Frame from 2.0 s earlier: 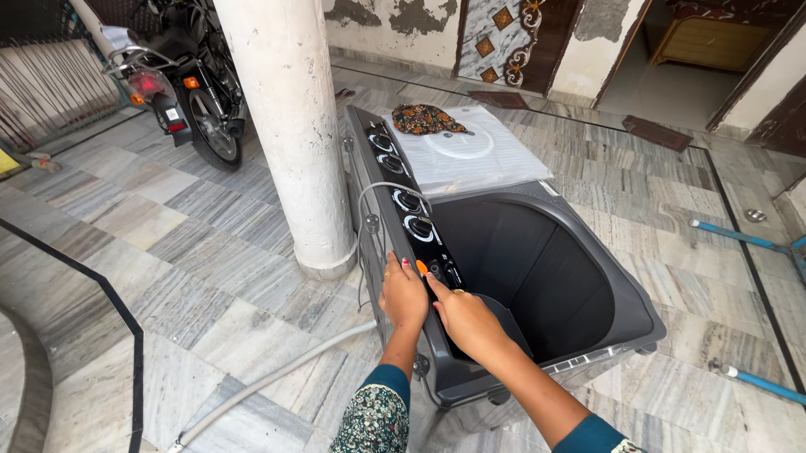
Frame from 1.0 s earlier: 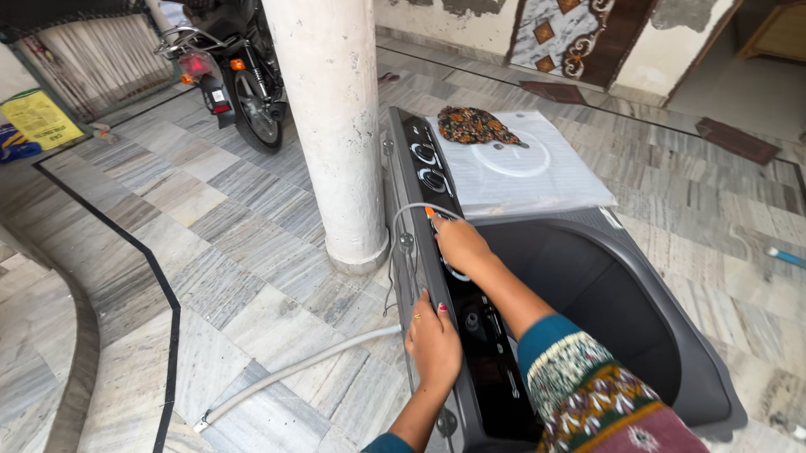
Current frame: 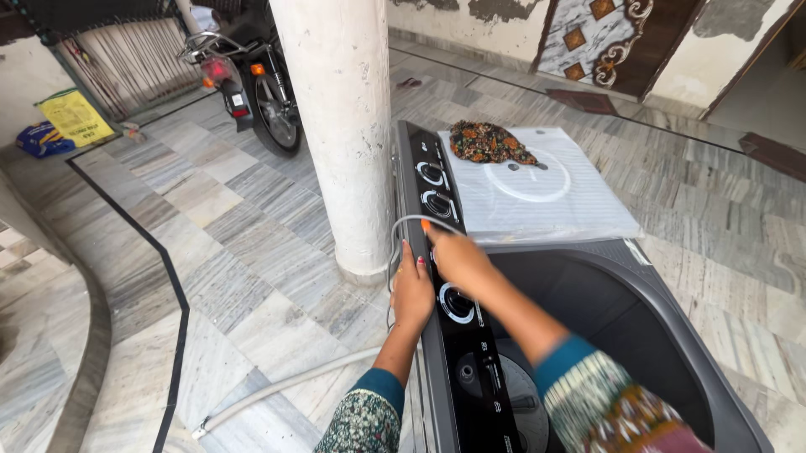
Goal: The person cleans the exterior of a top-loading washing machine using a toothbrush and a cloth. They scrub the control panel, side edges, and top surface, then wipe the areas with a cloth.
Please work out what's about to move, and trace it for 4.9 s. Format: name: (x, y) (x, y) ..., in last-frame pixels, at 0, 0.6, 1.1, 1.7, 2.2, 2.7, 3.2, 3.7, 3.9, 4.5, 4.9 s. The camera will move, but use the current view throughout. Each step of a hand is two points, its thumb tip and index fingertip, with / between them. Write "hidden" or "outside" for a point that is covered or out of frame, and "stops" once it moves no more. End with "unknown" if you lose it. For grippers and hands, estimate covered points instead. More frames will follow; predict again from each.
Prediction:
orange toothbrush: (429, 233) (429, 221) (433, 243) (450, 305) (469, 380) outside outside outside outside outside outside
left hand: (421, 261)/(405, 241) (422, 261)/(405, 242) (422, 259)/(406, 242) (424, 260)/(406, 240) (433, 260)/(421, 235) (441, 338)/(427, 301) outside outside outside outside outside
right hand: (436, 249)/(427, 223) (434, 235)/(428, 216) (442, 260)/(432, 235) (460, 326)/(442, 294) (484, 417)/(467, 370) outside outside outside outside outside outside

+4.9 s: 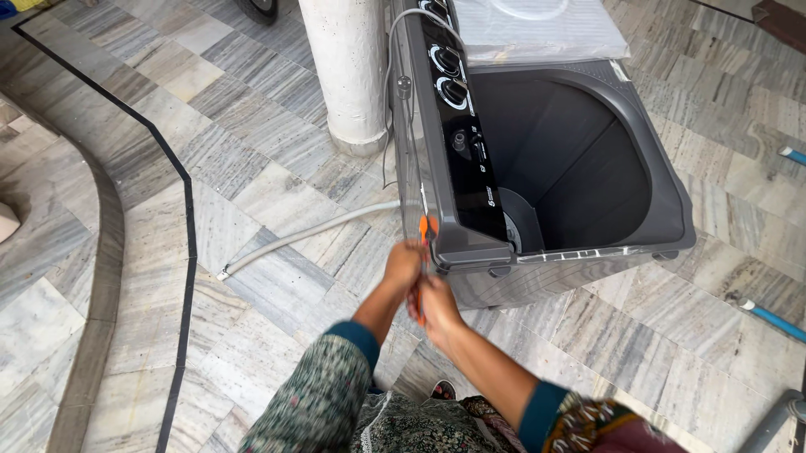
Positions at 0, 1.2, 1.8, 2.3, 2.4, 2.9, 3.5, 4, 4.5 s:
orange toothbrush: (423, 254) (419, 250) (419, 240) (418, 236) (415, 256) (418, 253) (422, 247) stops
left hand: (424, 247)/(428, 256) (421, 245)/(422, 259) (419, 236)/(419, 244) (419, 231)/(419, 245) (418, 249)/(413, 261) (420, 253)/(419, 260) (424, 248)/(423, 254) (423, 241)/(424, 251) (422, 241)/(424, 252)
right hand: (419, 276)/(415, 289) (416, 276)/(410, 289) (414, 273)/(404, 275) (414, 268)/(406, 273) (416, 285)/(407, 293) (415, 291)/(404, 286) stops

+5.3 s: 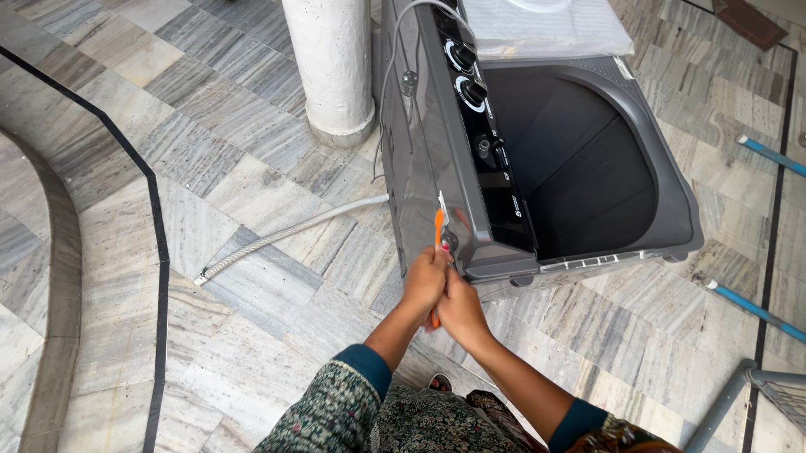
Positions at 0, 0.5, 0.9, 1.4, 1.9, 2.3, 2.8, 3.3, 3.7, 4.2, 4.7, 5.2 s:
orange toothbrush: (438, 249) (433, 244) (438, 232) (425, 195) (418, 165) (419, 172) (401, 97) (407, 81) (406, 69) (405, 73) (407, 64) (408, 82)
left hand: (440, 248)/(447, 259) (435, 248)/(436, 253) (440, 253)/(429, 226) (431, 209)/(419, 189) (421, 183)/(410, 160) (418, 192)/(414, 167) (405, 117)/(399, 93) (403, 112)/(406, 72) (400, 97)/(404, 60) (398, 105)/(405, 65) (399, 95)/(406, 57) (399, 109)/(406, 69)
right hand: (435, 286)/(432, 276) (456, 158)/(460, 144) (444, 153)/(451, 106) (433, 147)/(450, 100) (412, 124)/(440, 77) (403, 76)/(425, 42) (420, 39)/(427, 29) outside/(418, 3) (409, 16)/(413, 3) (411, 11)/(411, 4) stops

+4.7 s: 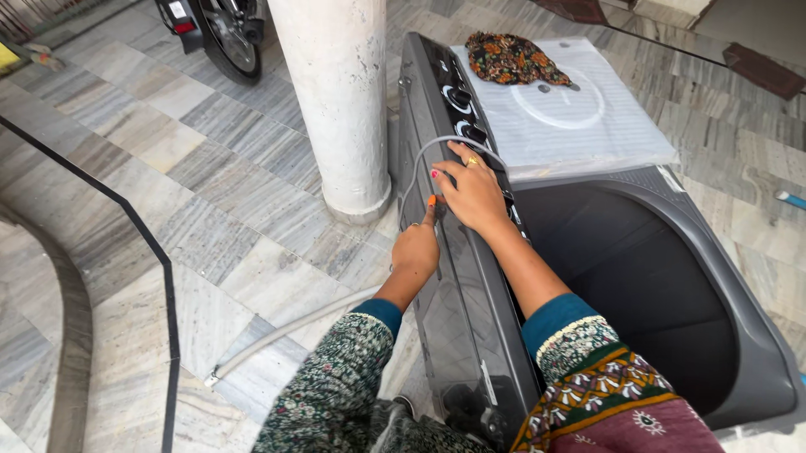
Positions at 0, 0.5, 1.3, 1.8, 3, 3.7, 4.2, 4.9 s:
orange toothbrush: (429, 213) (432, 233) (425, 235) (431, 216) (429, 222) (412, 207) (422, 213) (425, 213)
left hand: (422, 246)/(428, 204) (424, 263)/(429, 219) (417, 266)/(426, 227) (424, 247)/(429, 206) (418, 253)/(429, 214) (405, 233)/(418, 206) (408, 234)/(420, 198) (418, 243)/(430, 207)

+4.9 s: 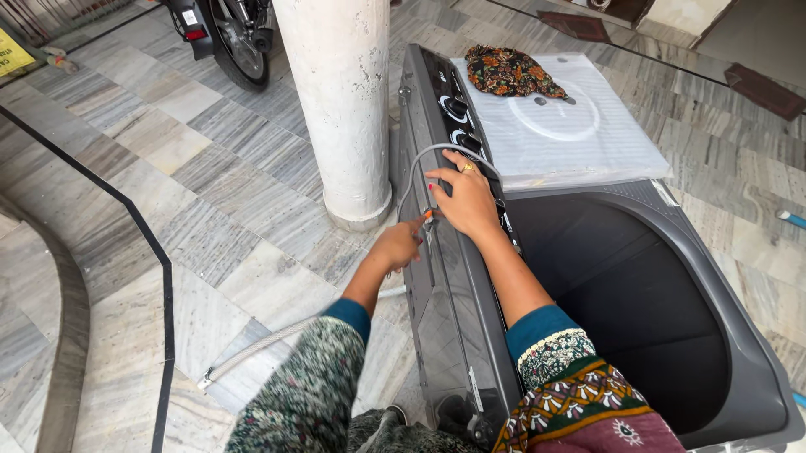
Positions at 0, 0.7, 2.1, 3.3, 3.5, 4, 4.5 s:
left hand: (415, 251)/(427, 216) (419, 251)/(422, 215) (402, 252)/(416, 216) (420, 256)/(421, 217) (424, 247)/(425, 213) (427, 239)/(424, 210) (416, 254)/(418, 219)

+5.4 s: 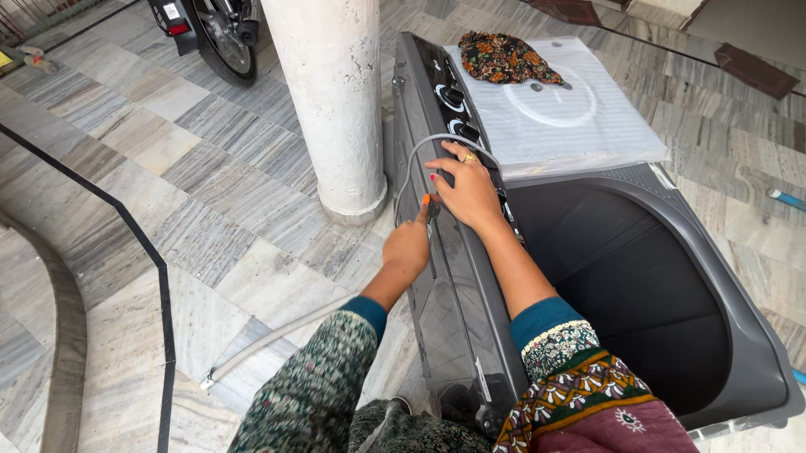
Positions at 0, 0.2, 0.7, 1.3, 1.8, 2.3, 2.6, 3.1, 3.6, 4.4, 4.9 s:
orange toothbrush: (423, 211) (425, 216) (411, 228) (424, 224) (409, 227) (373, 149) (374, 121) (391, 100) (397, 108) (395, 108) (394, 98)
left hand: (414, 239)/(422, 203) (413, 247)/(423, 211) (406, 250)/(417, 221) (416, 253)/(426, 220) (401, 255)/(413, 223) (378, 160)/(373, 147) (372, 123)/(374, 121) (390, 102)/(398, 110) (397, 106)/(402, 121) (395, 110)/(397, 122) (393, 101)/(393, 112)
right hand: (435, 179)/(428, 167) (435, 179)/(428, 167) (434, 179)/(427, 167) (435, 179)/(428, 167) (430, 186)/(425, 171) (413, 122)/(420, 97) (400, 92)/(418, 51) (402, 48)/(415, 29) (397, 44)/(410, 27) stops

